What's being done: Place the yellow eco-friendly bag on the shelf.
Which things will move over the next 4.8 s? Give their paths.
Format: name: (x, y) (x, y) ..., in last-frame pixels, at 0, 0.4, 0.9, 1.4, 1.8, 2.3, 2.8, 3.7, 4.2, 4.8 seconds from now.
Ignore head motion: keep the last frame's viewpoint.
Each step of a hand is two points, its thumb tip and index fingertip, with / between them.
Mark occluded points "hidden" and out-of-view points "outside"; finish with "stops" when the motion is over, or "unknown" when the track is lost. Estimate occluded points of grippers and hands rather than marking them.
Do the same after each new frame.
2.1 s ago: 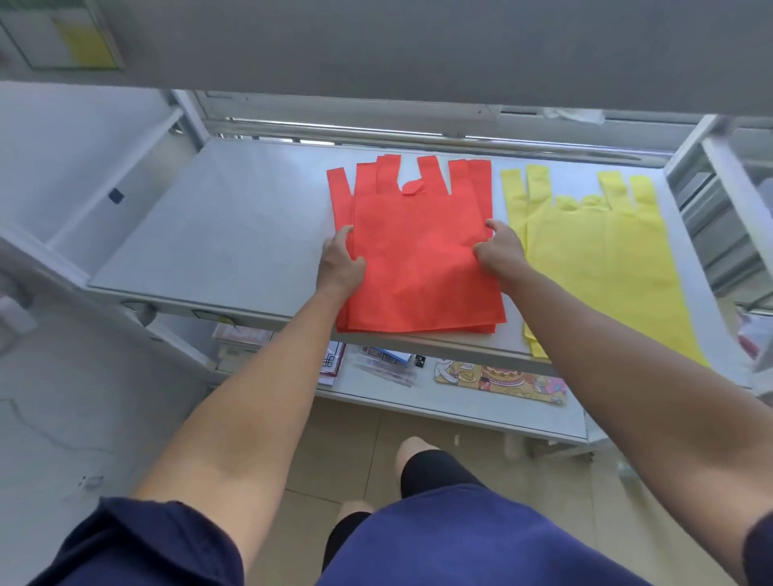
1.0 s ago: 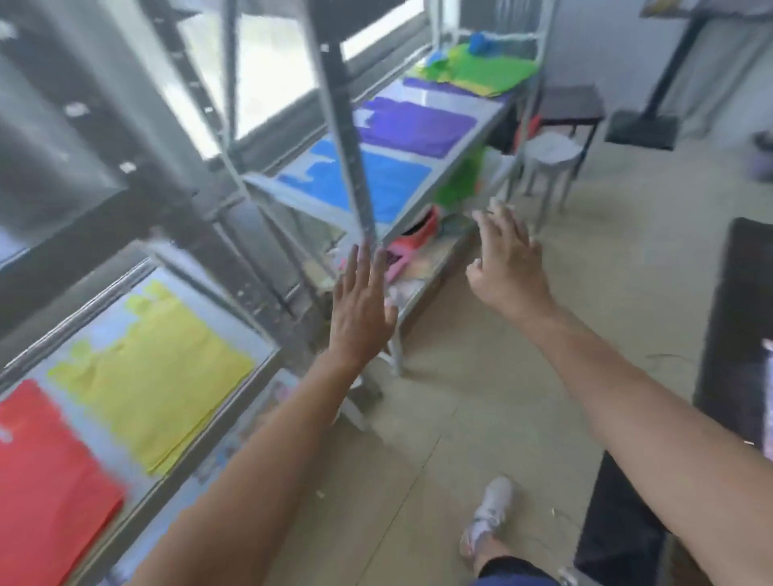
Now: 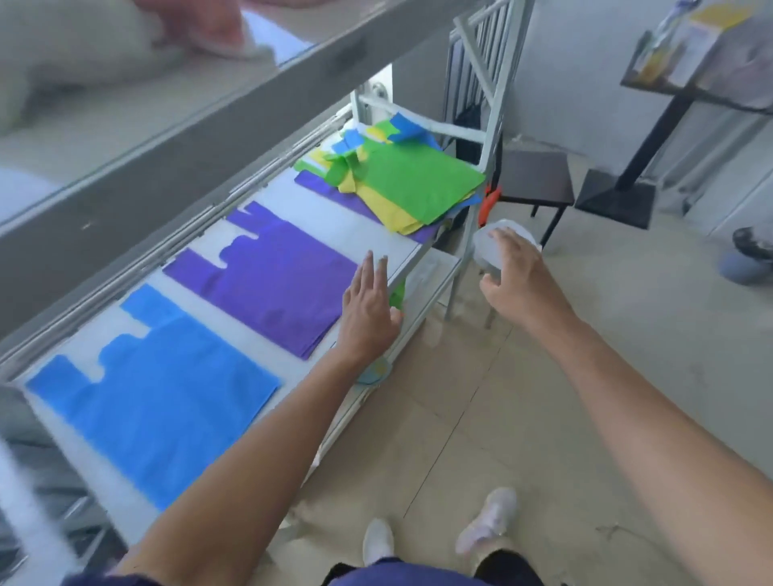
yellow non-woven bag: (386, 208) (386, 208) (386, 208) (404, 189) (404, 201) (409, 195) (418, 180) (383, 124) (433, 211) (435, 216)
green non-woven bag: (419, 179) (419, 179) (419, 179) (411, 166) (405, 170) (402, 173) (399, 168) (394, 185) stops
left hand: (390, 310)/(380, 258) (426, 249)/(405, 213) (413, 210)/(386, 200) (421, 194)/(417, 179) (403, 207)/(380, 213) (397, 194)/(392, 209) (406, 164)/(403, 168) (373, 120)/(376, 110) (437, 221)/(445, 219) (429, 202)/(421, 207)
right hand: (490, 276)/(497, 232) (494, 197)/(489, 170) (441, 186)/(427, 173) (444, 179)/(443, 183) (445, 153)/(443, 159) (443, 146)/(438, 153) (446, 148)/(439, 156) (442, 163)/(437, 177) (440, 176)/(434, 187) (434, 173)/(427, 185)

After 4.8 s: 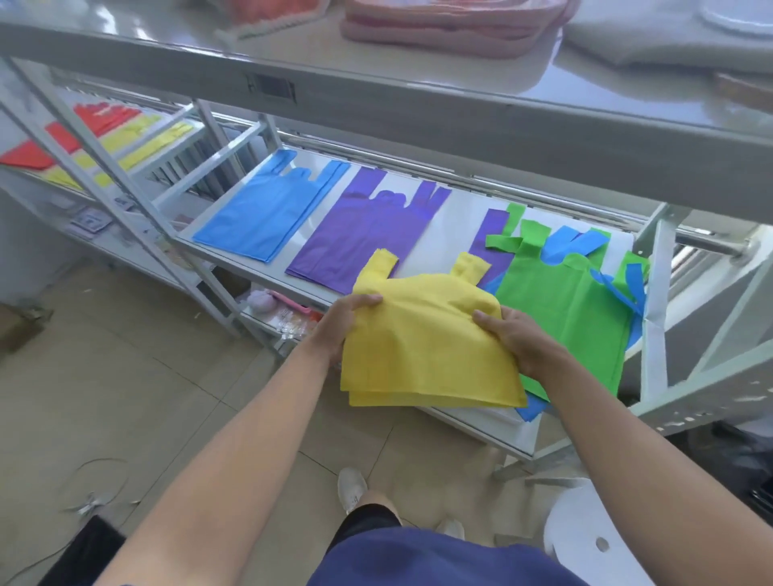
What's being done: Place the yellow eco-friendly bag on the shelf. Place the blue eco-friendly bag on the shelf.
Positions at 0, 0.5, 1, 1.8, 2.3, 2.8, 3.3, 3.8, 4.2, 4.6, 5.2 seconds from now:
yellow non-woven bag: (429, 338) (248, 358) (58, 352) outside (1, 167) (58, 106) (126, 162) stops
left hand: (384, 300)/(397, 303) (174, 343)/(183, 334) outside outside outside (1, 91)/(7, 76) (69, 149)/(87, 143) (71, 156)/(86, 146) (23, 136)/(26, 109) outside (54, 265)/(61, 224)
right hand: (472, 313)/(465, 315) (268, 313)/(271, 315) (67, 297)/(89, 295) outside outside (37, 80)/(57, 79) (112, 160)/(126, 162) (104, 157)/(122, 151) (15, 119)/(15, 88) outside outside

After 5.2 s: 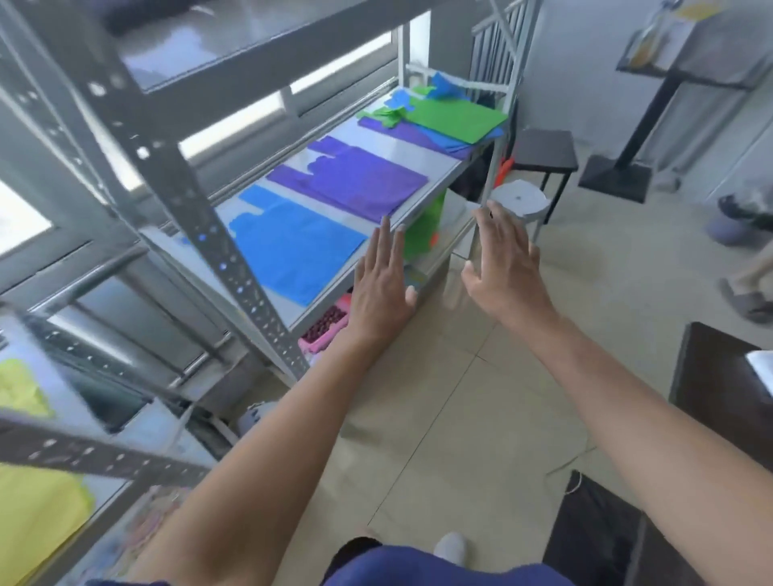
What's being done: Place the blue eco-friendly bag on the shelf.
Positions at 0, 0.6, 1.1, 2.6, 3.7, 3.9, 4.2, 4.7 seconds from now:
blue non-woven bag: (443, 141) (443, 141) (443, 141) (454, 130) (475, 26) (485, 65) (486, 131) (493, 124)
left hand: (407, 290)/(395, 229) (447, 194)/(440, 162) (448, 137)/(437, 124) (445, 120)/(441, 127) (455, 25)/(455, 20) (472, 74)/(472, 67) (472, 131)/(469, 142) (483, 133)/(479, 147)
right hand: (472, 265)/(482, 211) (483, 170)/(486, 136) (481, 111)/(473, 97) (466, 114)/(460, 120) (470, 79)/(471, 104) (472, 69)/(468, 89) (487, 123)/(480, 130) (503, 119)/(495, 128)

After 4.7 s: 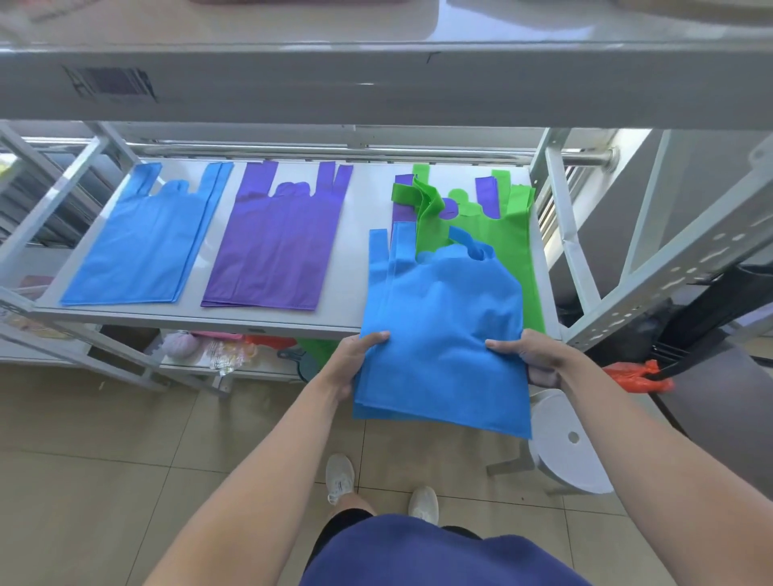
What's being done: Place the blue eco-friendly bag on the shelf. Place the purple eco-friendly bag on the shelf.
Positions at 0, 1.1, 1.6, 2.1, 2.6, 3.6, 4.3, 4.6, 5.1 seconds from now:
blue non-woven bag: (444, 338) (162, 328) (58, 266) (125, 221) (148, 243) stops
purple non-woven bag: (403, 211) (403, 211) (403, 211) (403, 211) (403, 211) (403, 211) (403, 211) (403, 211) (427, 291)
green non-woven bag: (493, 242) (493, 242) (493, 242) (493, 242) (493, 242) (493, 242) (493, 242) (475, 270) (480, 253)
left hand: (393, 336)/(398, 342) (55, 299)/(75, 289) outside (57, 237)/(60, 218) (81, 264)/(78, 226) (109, 291)/(132, 254) (387, 350)/(403, 332) (413, 335)/(419, 303) (413, 308)/(397, 309)
right hand: (485, 346)/(477, 343) (200, 299)/(200, 287) (75, 251)/(86, 236) (155, 218)/(163, 211) (187, 244)/(189, 233) (189, 283)/(188, 217) (447, 354)/(463, 313) (472, 330)/(469, 316) (504, 292)/(509, 306)

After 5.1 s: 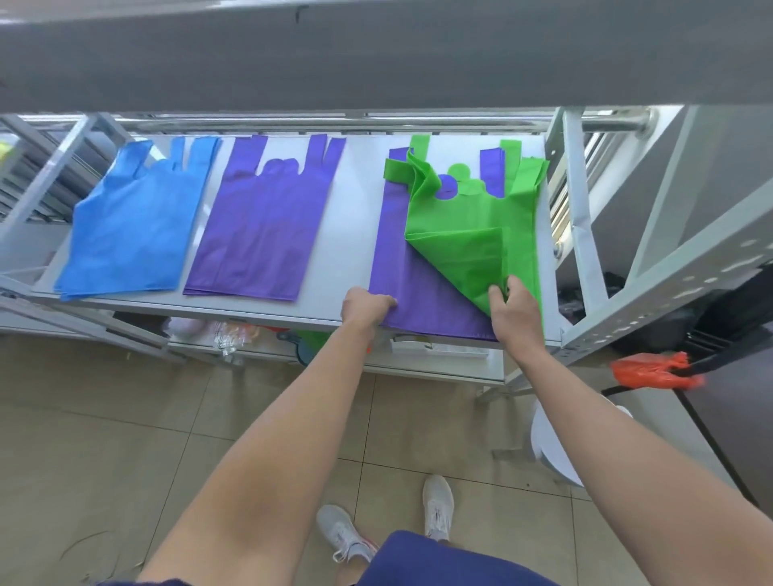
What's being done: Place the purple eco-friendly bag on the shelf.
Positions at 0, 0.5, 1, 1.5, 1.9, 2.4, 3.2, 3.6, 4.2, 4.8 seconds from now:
purple non-woven bag: (417, 280) (422, 254) (404, 242) (339, 186) (384, 271) (387, 354) (367, 313) (254, 272) (269, 172) (281, 231)
green non-woven bag: (477, 239) (480, 234) (477, 235) (465, 262) (471, 258) stops
left hand: (396, 301)/(381, 301) (414, 251)/(418, 249) (390, 244)/(393, 247) (261, 118)/(263, 116) (306, 303)/(318, 283) (328, 388)/(350, 389) (301, 312)/(306, 301) (162, 249)/(179, 241) (200, 190)/(216, 184) (225, 241)/(224, 237)
right hand: (496, 287)/(500, 302) (502, 271)/(496, 270) (490, 284)/(479, 268) (497, 332)/(465, 316) (426, 268)/(380, 294) (436, 352)/(431, 340) (398, 317)/(398, 307) (283, 267)/(285, 255) (306, 188)/(315, 172) (328, 239)/(326, 225)

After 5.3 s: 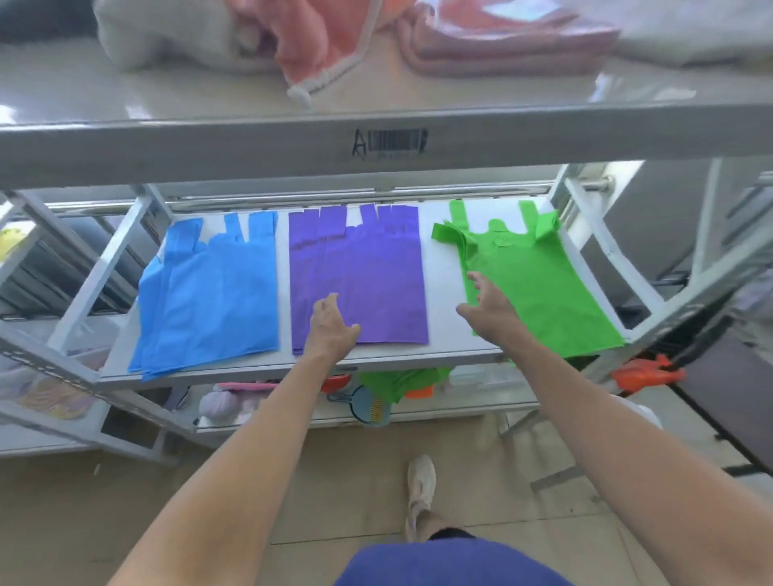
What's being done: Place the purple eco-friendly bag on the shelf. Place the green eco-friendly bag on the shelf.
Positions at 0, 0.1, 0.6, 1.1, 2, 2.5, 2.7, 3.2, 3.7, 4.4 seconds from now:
green non-woven bag: (537, 288) (537, 288) (537, 288) (537, 288) (526, 302) (515, 293) (509, 296) (499, 291) (503, 287) (517, 282)
left hand: (355, 327)/(332, 297) (373, 336)/(353, 305) (489, 337)/(473, 303) (500, 293)/(483, 274) (472, 233)/(466, 227) (469, 216)/(466, 206) (461, 225)/(456, 218) (460, 222)/(449, 209) (465, 237)/(457, 216) (508, 314)/(496, 315)
right hand: (460, 309)/(469, 276) (484, 317)/(494, 282) (602, 324)/(597, 282) (600, 285)/(597, 252) (549, 227)/(550, 227) (546, 212)/(544, 207) (544, 223)/(545, 227) (545, 218)/(549, 216) (555, 233)/(563, 215) (568, 307)/(582, 308)

